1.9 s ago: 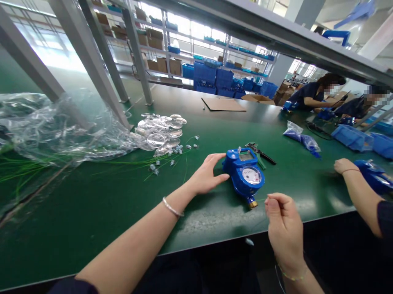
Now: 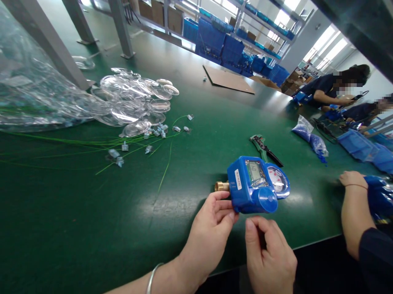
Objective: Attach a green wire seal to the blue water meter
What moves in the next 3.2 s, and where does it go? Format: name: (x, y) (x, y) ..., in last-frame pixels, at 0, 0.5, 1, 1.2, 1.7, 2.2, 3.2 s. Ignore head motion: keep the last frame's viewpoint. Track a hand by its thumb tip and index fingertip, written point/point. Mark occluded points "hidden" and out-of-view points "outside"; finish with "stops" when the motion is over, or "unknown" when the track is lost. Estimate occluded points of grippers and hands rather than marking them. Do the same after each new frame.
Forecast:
green wire seal with pale blue tab: hidden hidden (236, 213) (235, 212) (245, 218) (258, 233) (240, 230)
left hand: (237, 212)/(230, 196) (238, 213)/(231, 197) (234, 208)/(234, 197) (238, 215)/(243, 215) (183, 211)/(193, 214) outside (233, 230)/(232, 236)
right hand: (252, 226)/(248, 226) (252, 226)/(248, 225) (241, 219)/(239, 216) (241, 220)/(237, 214) (256, 245)/(254, 236) (247, 239)/(250, 226) (249, 247)/(245, 227)

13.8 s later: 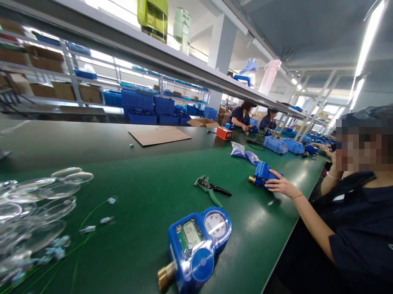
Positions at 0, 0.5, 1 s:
right hand: (278, 182)/(272, 171) (276, 178)/(270, 168) outside

